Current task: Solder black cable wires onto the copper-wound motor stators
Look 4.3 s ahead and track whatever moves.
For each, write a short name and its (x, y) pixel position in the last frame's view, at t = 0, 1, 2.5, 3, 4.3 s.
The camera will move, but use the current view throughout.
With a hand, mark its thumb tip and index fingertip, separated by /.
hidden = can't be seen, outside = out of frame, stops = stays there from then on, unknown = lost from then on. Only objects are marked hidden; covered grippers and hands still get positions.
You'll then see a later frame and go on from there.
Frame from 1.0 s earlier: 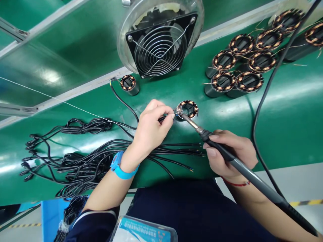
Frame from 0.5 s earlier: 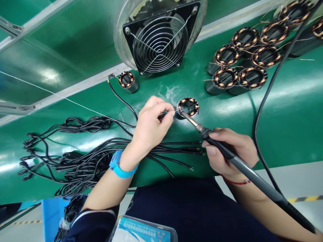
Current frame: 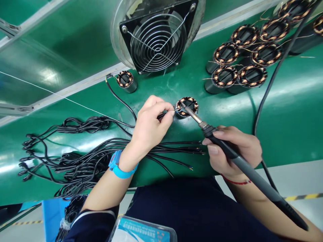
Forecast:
soldering iron: (232, 155) (208, 122) (209, 116) (247, 160) (242, 131)
solder wire: (91, 110) (82, 107) (81, 111) (91, 115) (91, 115)
right hand: (205, 145)/(208, 133) (186, 116)/(187, 92) (188, 112)/(188, 88) (216, 148)/(216, 136) (208, 124)/(216, 95)

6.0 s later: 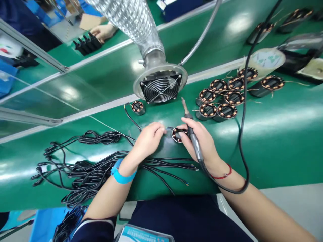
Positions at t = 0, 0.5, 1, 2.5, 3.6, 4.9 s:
soldering iron: (193, 136) (199, 139) (197, 135) (192, 134) (188, 144) (188, 165)
copper-wound stator: (179, 134) (136, 106) (137, 69) (54, 102) stops
copper-wound stator: (138, 108) (138, 108) (141, 78) (52, 111) stops
solder wire: (103, 124) (89, 118) (89, 118) hidden (106, 115) hidden
coiled black cable: (110, 137) (83, 138) (84, 142) (25, 99) stops
bunch of black cables: (88, 176) (88, 176) (88, 176) (88, 176) (88, 176) (93, 188)
left hand: (164, 128)/(166, 134) (139, 113)/(138, 108) (139, 74)/(136, 68) (77, 117)/(73, 117) (177, 143)/(174, 144) (81, 186)/(87, 175)
right hand: (182, 131)/(180, 118) (187, 133)/(182, 122) (186, 129)/(182, 119) (181, 133)/(178, 123) (179, 139)/(169, 130) (174, 157)/(164, 149)

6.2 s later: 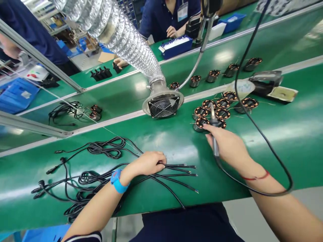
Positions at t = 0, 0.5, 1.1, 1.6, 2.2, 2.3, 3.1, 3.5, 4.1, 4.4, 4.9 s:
soldering iron: (215, 138) (189, 154) (185, 147) (185, 150) (188, 148) (188, 149) (196, 154) (195, 150) (196, 149) (211, 150) (214, 155)
copper-wound stator: (201, 124) (175, 144) (175, 145) (175, 144) (178, 144) (178, 145) (179, 142) stops
solder wire: (114, 134) (112, 136) (118, 128) (116, 132) (114, 133) (114, 133) (114, 124) (117, 122) (114, 127) (117, 133) (117, 133)
left hand: (162, 165)/(163, 167) (163, 142)/(163, 142) (174, 134)/(171, 139) (171, 143)/(166, 148) (172, 152)/(173, 155) (174, 152)/(176, 155) (171, 160)/(171, 161) (166, 149)/(172, 158) (177, 149)/(175, 154) (171, 141)/(171, 143) (170, 142)/(170, 145)
right hand: (209, 135)/(204, 128) (182, 148)/(174, 142) (175, 149)/(172, 137) (175, 149)/(172, 137) (177, 148)/(175, 136) (178, 149)/(175, 137) (179, 153)/(178, 140) (178, 150)/(180, 135) (179, 147)/(181, 134) (192, 142)/(189, 130) (198, 150)/(194, 145)

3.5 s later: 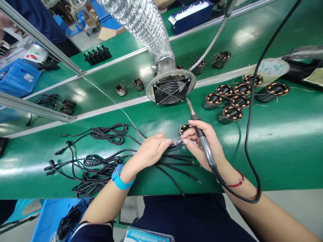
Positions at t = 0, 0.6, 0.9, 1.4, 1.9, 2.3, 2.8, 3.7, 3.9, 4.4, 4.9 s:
soldering iron: (203, 141) (205, 139) (223, 141) (226, 148) (223, 147) (222, 147) (215, 138) (198, 136) (199, 135) (196, 137) (213, 143)
solder wire: (119, 108) (115, 113) (118, 119) (118, 119) (118, 119) (118, 119) (118, 119) (118, 119) (124, 112) (120, 118) (121, 119)
left hand: (170, 138)/(175, 147) (183, 139)/(180, 144) (176, 130)/(176, 133) (175, 131)/(175, 134) (174, 129)/(175, 132) (174, 130)/(175, 132) (175, 129)/(175, 132) (173, 130)/(173, 132) (176, 131)/(177, 134) (173, 133)/(174, 136) (174, 134)/(175, 136)
right hand: (183, 140)/(187, 123) (185, 137)/(189, 122) (201, 131)/(199, 118) (207, 141)/(202, 135) (205, 143)/(201, 135) (205, 142)/(202, 134) (195, 134)/(197, 117) (183, 131)/(184, 117) (183, 131)/(186, 116) (183, 134)/(182, 119) (194, 134)/(193, 119)

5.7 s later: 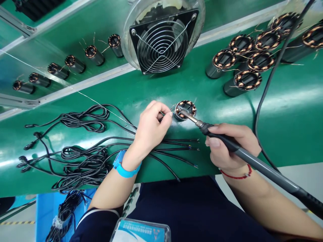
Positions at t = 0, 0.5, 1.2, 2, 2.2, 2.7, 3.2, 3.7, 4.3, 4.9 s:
soldering iron: (237, 149) (236, 152) (231, 146) (205, 121) (198, 123) (200, 118) (199, 115) (235, 153) (233, 161) (232, 160)
solder wire: (96, 102) (98, 104) (98, 104) (91, 101) (89, 97) (90, 92) (90, 92) (98, 96) (105, 101) (106, 101)
coiled black cable: (85, 119) (85, 119) (86, 119) (81, 120) (79, 121) (78, 122) (80, 121) (86, 120) (92, 119) (93, 120)
right hand: (205, 137)/(207, 129) (203, 139)/(203, 131) (201, 134)/(203, 123) (183, 115)/(184, 94) (180, 116)/(179, 95) (182, 114)/(180, 93) (182, 112)/(177, 92) (206, 140)/(214, 127) (205, 150)/(203, 141) (204, 150)/(204, 140)

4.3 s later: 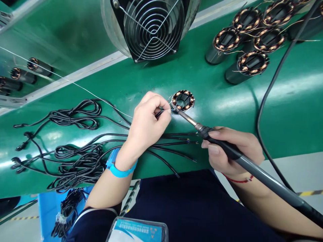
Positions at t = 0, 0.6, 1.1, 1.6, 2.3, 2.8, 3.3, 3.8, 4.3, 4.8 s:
soldering iron: (236, 155) (235, 154) (235, 154) (242, 156) (243, 155) (229, 147) (252, 151) (196, 107) (203, 106) (203, 111)
copper-wound stator: (183, 101) (183, 101) (183, 101) (183, 101) (183, 101) (183, 101) (183, 101) (177, 102) (182, 110) (184, 109)
solder wire: (91, 93) (93, 95) (93, 94) (94, 95) (95, 96) (94, 96) (85, 94) (61, 90) (57, 92) (57, 92)
coiled black cable: (76, 115) (76, 115) (76, 116) (77, 116) (77, 115) (77, 116) (72, 117) (65, 117) (64, 116) (60, 115)
left hand: (163, 111)/(167, 114) (163, 110)/(168, 114) (163, 110)/(168, 114) (164, 110)/(168, 114) (164, 110)/(169, 114) (164, 110)/(168, 113) (162, 111)/(168, 113) (165, 110)/(165, 107) (173, 105)/(166, 108) (182, 109)/(168, 111)
right hand: (204, 144)/(202, 135) (202, 144)/(203, 133) (202, 143)/(204, 132) (207, 145)/(211, 131) (208, 144)/(214, 130) (194, 131)/(193, 128) (214, 136)/(221, 117) (180, 105)/(170, 83) (185, 99)/(179, 80) (184, 107)/(177, 85)

